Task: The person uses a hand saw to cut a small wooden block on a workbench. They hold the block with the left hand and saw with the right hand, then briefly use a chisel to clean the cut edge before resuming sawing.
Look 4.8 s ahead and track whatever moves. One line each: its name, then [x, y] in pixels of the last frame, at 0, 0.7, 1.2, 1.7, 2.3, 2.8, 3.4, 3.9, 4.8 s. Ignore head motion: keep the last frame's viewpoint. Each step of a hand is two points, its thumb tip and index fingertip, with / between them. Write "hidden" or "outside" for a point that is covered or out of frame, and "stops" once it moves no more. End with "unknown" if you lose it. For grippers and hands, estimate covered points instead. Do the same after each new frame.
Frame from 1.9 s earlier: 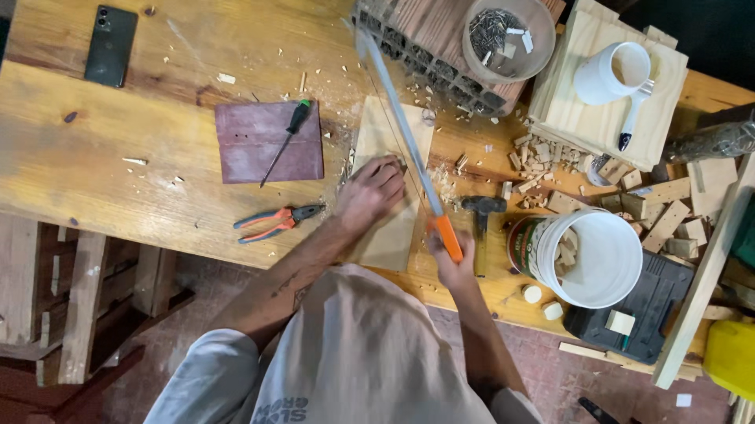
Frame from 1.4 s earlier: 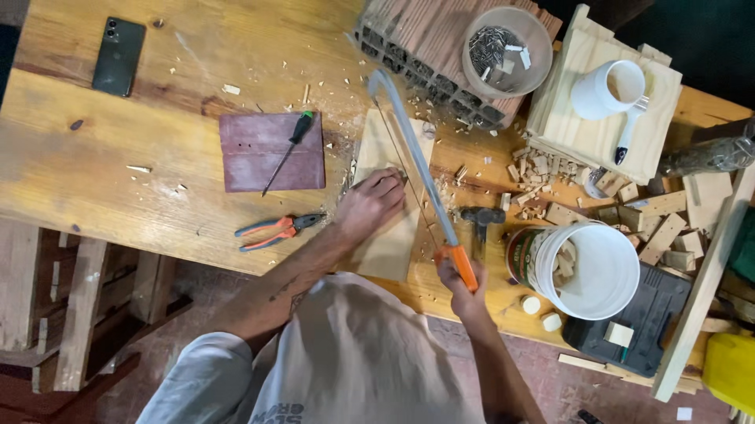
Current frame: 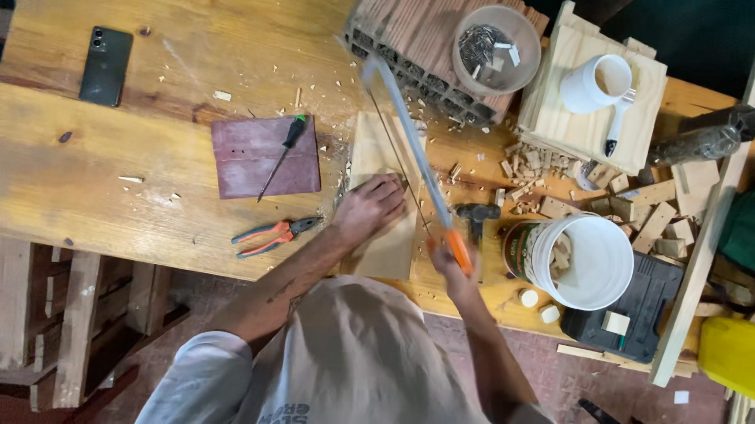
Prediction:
hacksaw with orange handle: [419, 164] [427, 195] [410, 152] [401, 145] [410, 182] [417, 182] [419, 183] [416, 184] [409, 187]
small wooden block: [400, 184] [397, 182] [398, 186] [399, 181] [399, 191] [396, 185] [394, 187] [390, 189] [381, 192]
left hand: [406, 200]/[399, 201] [403, 195]/[399, 195] [404, 197]/[400, 195] [402, 194]/[401, 190] [406, 211]/[401, 206] [407, 201]/[397, 201] [403, 213]/[396, 211] [398, 283]/[407, 271] [376, 206]/[378, 203]
right hand: [439, 251]/[441, 249] [472, 275]/[462, 264] [460, 245]/[441, 237] [426, 237]/[438, 230] [427, 259]/[440, 257] [436, 268]/[438, 272] [436, 277]/[443, 288] [434, 271]/[442, 279] [423, 274]/[431, 287]

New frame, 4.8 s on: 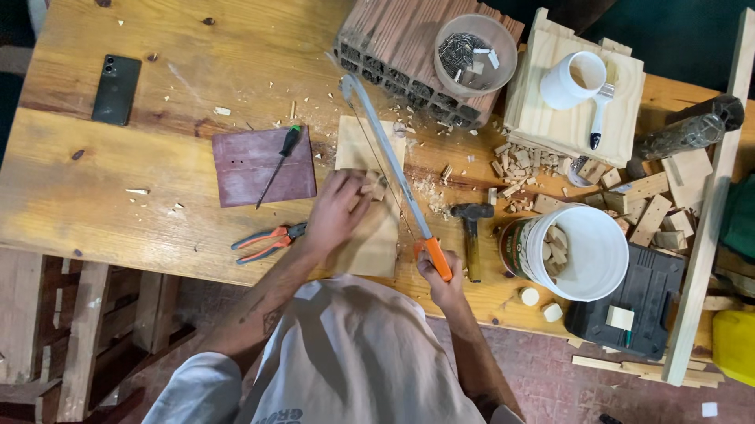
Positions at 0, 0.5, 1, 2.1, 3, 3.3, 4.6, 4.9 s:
hacksaw with orange handle: [399, 179] [401, 178] [395, 179] [399, 188] [410, 201] [396, 167] [404, 181] [398, 152]
left hand: [369, 200]/[371, 197] [388, 202]/[379, 196] [395, 195]/[363, 191] [387, 196]/[361, 196] [390, 204]/[368, 194] [388, 201]/[363, 193] [387, 189]/[362, 184] [396, 201]/[376, 195]
right hand: [416, 262]/[426, 275] [419, 260]/[426, 270] [416, 260]/[425, 272] [426, 266]/[433, 272] [428, 274]/[436, 274] [425, 244]/[436, 249] [427, 269]/[428, 270] [433, 240]/[440, 248]

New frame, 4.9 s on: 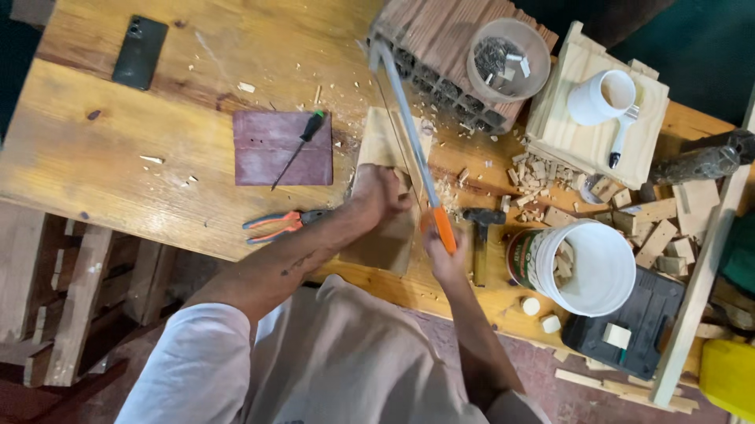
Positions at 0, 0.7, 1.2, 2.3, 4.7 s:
hacksaw with orange handle: [416, 150] [427, 179] [430, 191] [417, 150] [422, 170]
left hand: [409, 199]/[389, 190] [415, 214]/[393, 196] [403, 186]/[383, 183] [407, 192]/[384, 187] [407, 192]/[386, 184]
right hand: [442, 242]/[447, 250] [436, 261]/[449, 263] [440, 273]/[444, 276] [427, 237]/[439, 233] [436, 252]/[447, 258]

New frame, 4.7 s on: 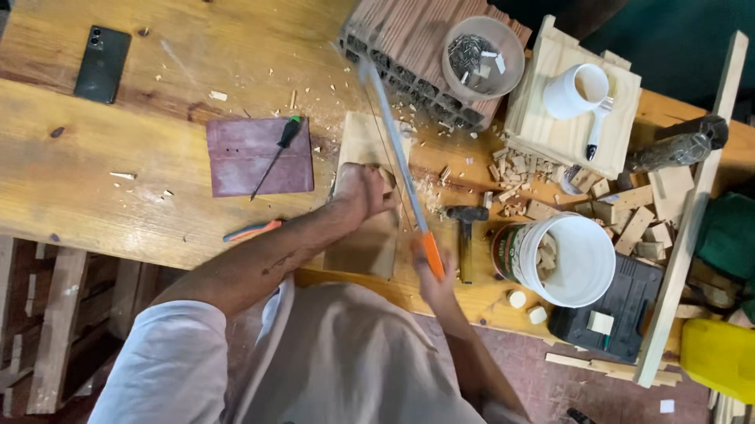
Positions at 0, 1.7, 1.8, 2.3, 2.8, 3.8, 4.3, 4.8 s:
hacksaw with orange handle: [405, 172] [398, 163] [401, 166] [392, 145] [407, 186] [393, 129] [405, 135] [399, 165]
small wooden block: [387, 181] [382, 176] [385, 180] [381, 179] [385, 176] [384, 175] [391, 184] [378, 166]
left hand: [390, 197]/[369, 189] [391, 197]/[370, 185] [391, 200]/[371, 189] [389, 194]/[369, 189] [394, 193]/[371, 190] [366, 174]/[373, 188] [386, 195]/[375, 197] [376, 164]/[359, 152]
right hand: [424, 254]/[435, 259] [412, 245]/[421, 253] [410, 249]/[414, 249] [426, 231]/[431, 243] [440, 256]/[434, 258] [431, 228]/[429, 229] [435, 225]/[433, 222] [415, 249]/[419, 255]

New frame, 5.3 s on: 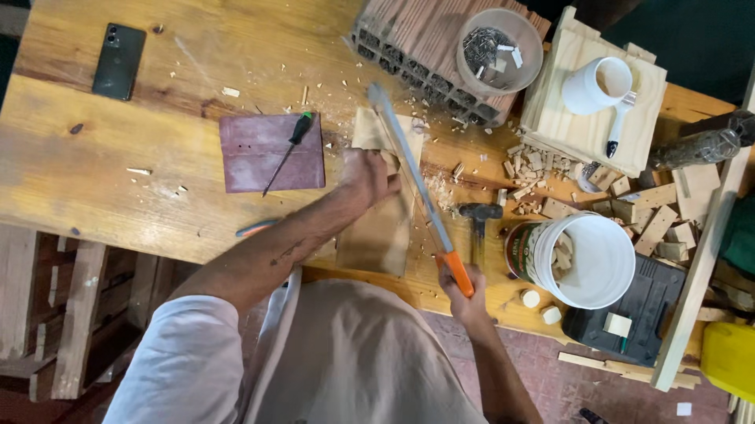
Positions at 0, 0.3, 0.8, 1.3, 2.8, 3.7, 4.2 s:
hacksaw with orange handle: [421, 191] [406, 146] [418, 165] [413, 149] [471, 187] [451, 163] [414, 186]
small wooden block: [390, 165] [395, 173] [396, 162] [403, 188] [413, 226] [398, 191] [387, 184]
left hand: [396, 179]/[374, 176] [398, 187]/[377, 182] [402, 184]/[381, 177] [393, 211]/[387, 201] [424, 245]/[388, 232] [419, 207]/[384, 193] [397, 199]/[368, 196]
right hand: [437, 269]/[438, 272] [425, 231]/[433, 239] [431, 246]/[439, 246] [421, 239]/[422, 248] [456, 295]/[463, 309] [451, 270]/[453, 280] [436, 276]/[441, 280]

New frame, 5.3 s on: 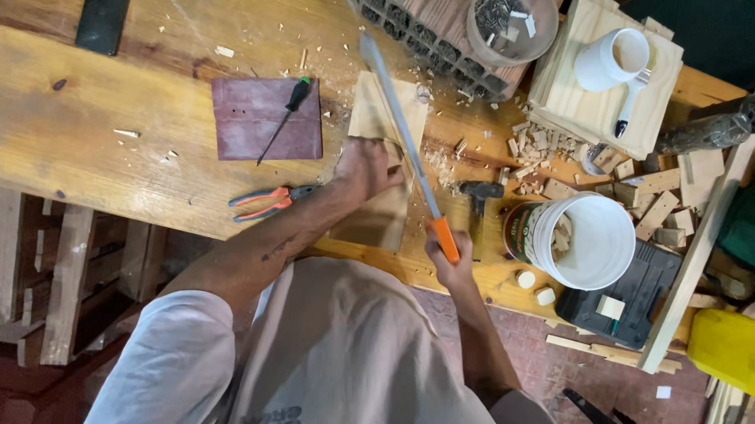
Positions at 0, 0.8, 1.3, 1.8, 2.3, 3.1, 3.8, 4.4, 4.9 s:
hacksaw with orange handle: [412, 151] [414, 136] [415, 135] [423, 181] [419, 157] [420, 156] [429, 187] [417, 124] [428, 164]
small wooden block: [393, 155] [395, 152] [396, 155] [392, 149] [391, 146] [396, 145] [391, 141] [402, 155] [400, 150]
left hand: [399, 175]/[375, 166] [403, 169]/[378, 161] [400, 168]/[380, 160] [396, 160]/[375, 156] [400, 160]/[375, 151] [399, 164]/[377, 158] [399, 156]/[379, 149] [391, 181]/[382, 164] [405, 169]/[383, 161]
right hand: [424, 242]/[431, 254] [458, 233]/[454, 243] [428, 237]/[436, 241] [434, 267]/[439, 272] [433, 246]/[434, 244] [431, 244]/[433, 239] [441, 274]/[444, 271] [422, 228]/[430, 232] [467, 244]/[460, 253]

